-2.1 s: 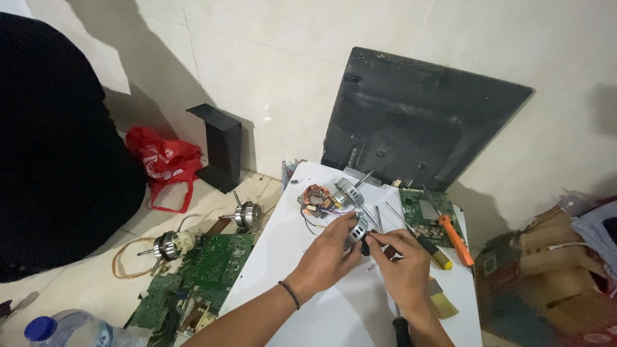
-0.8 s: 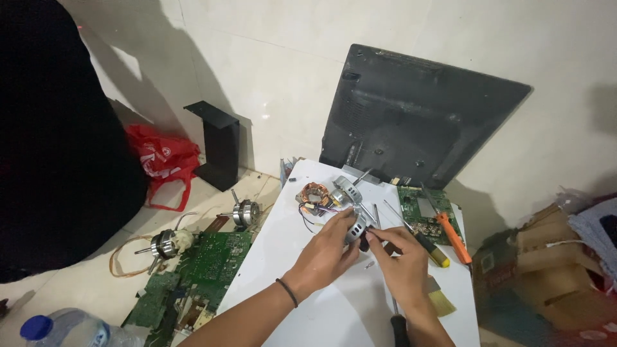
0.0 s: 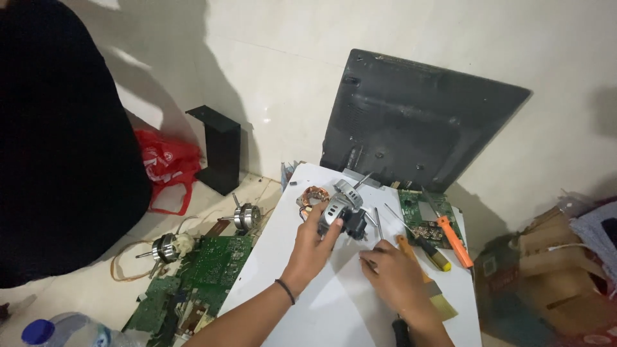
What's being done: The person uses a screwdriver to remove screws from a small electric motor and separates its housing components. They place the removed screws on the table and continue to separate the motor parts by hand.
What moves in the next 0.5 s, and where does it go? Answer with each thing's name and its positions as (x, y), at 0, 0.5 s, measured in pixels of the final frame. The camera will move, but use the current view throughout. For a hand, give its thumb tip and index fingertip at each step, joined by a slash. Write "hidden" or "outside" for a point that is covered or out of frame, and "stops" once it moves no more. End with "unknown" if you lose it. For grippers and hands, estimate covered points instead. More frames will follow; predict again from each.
silver motor housing: (335, 211) (346, 223)
black motor gearbox with white crank: (354, 224) (364, 235)
left hand: (339, 223)/(333, 207) (348, 234)/(348, 216)
right hand: (365, 262)/(362, 253) (359, 253)/(368, 223)

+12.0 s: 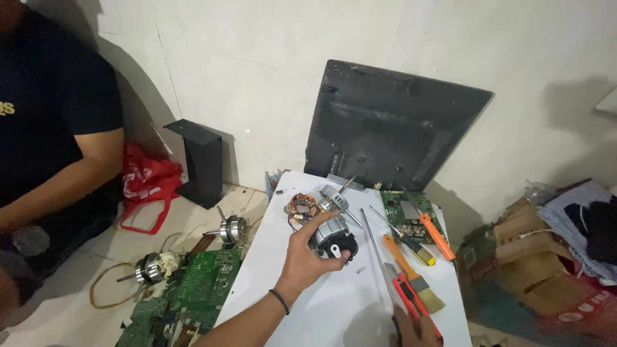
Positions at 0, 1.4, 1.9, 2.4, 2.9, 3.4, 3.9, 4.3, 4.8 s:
silver motor housing: (328, 234) (342, 241) (344, 244) (343, 241) (342, 242) (342, 243) (343, 232) stops
black motor gearbox with white crank: (340, 248) (351, 256) (351, 259) (350, 257) (348, 255) (348, 256) (348, 247) stops
long screwdriver with black and yellow handle: (389, 289) (396, 303) stops
left hand: (343, 259)/(339, 215) (348, 274)/(354, 225) (350, 277)/(356, 230) (350, 273)/(355, 229) (348, 269)/(351, 229) (354, 266)/(351, 227) (358, 265)/(347, 220) (357, 262)/(347, 218) (351, 264)/(351, 219)
right hand: (396, 308)/(402, 325) (361, 251)/(361, 248) (363, 254)/(362, 250) (361, 248)/(359, 243) (360, 248)/(356, 244) (358, 238)/(358, 234) stops

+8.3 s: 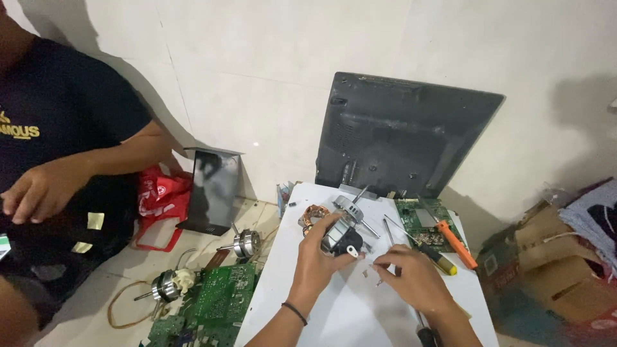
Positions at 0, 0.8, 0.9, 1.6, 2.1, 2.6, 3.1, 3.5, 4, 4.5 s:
silver motor housing: (336, 233) (333, 231) (332, 231) (354, 246) (358, 241) (358, 241) (360, 241) (336, 228) (337, 244) (341, 270)
black motor gearbox with white crank: (349, 243) (347, 240) (347, 239) (377, 248) (384, 245) (385, 244) (388, 241) (405, 241) (418, 252) (415, 261)
left hand: (363, 259)/(343, 217) (360, 255)/(341, 215) (358, 253)/(338, 215) (364, 260)/(366, 230) (364, 262)/(360, 223) (358, 260)/(358, 233) (364, 259)/(363, 237) (336, 233)/(329, 216) (339, 237)/(335, 228) (351, 245)/(349, 255)
right hand: (378, 270)/(376, 267) (380, 259)/(391, 263) (387, 257)/(382, 250) (380, 264)/(381, 229) (390, 260)/(386, 231) (392, 262)/(389, 232) (391, 257)/(389, 231) (425, 237)/(392, 223) (434, 235)/(394, 231) (426, 244)/(387, 237)

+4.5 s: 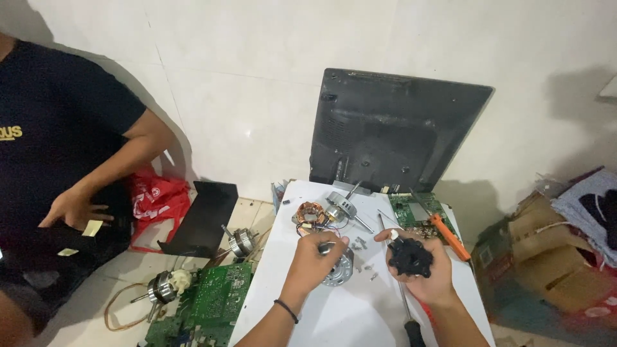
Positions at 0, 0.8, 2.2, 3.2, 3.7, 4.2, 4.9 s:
silver motor housing: (336, 267) (311, 288) (320, 283) stops
black motor gearbox with white crank: (410, 256) (408, 249) (313, 211) (315, 209) (315, 210) (333, 195) (373, 231)
left hand: (346, 242)/(344, 252) (330, 263)/(319, 275) (317, 223)/(307, 205) (319, 221)/(308, 206) (320, 221)/(310, 206) (337, 209)/(327, 190) (364, 249)/(370, 215)
right hand: (420, 239)/(381, 233) (421, 233)/(386, 223) (377, 289)/(367, 262) (362, 256)/(361, 251) (366, 249)/(361, 235) (381, 240)/(379, 224) (374, 250)/(383, 225)

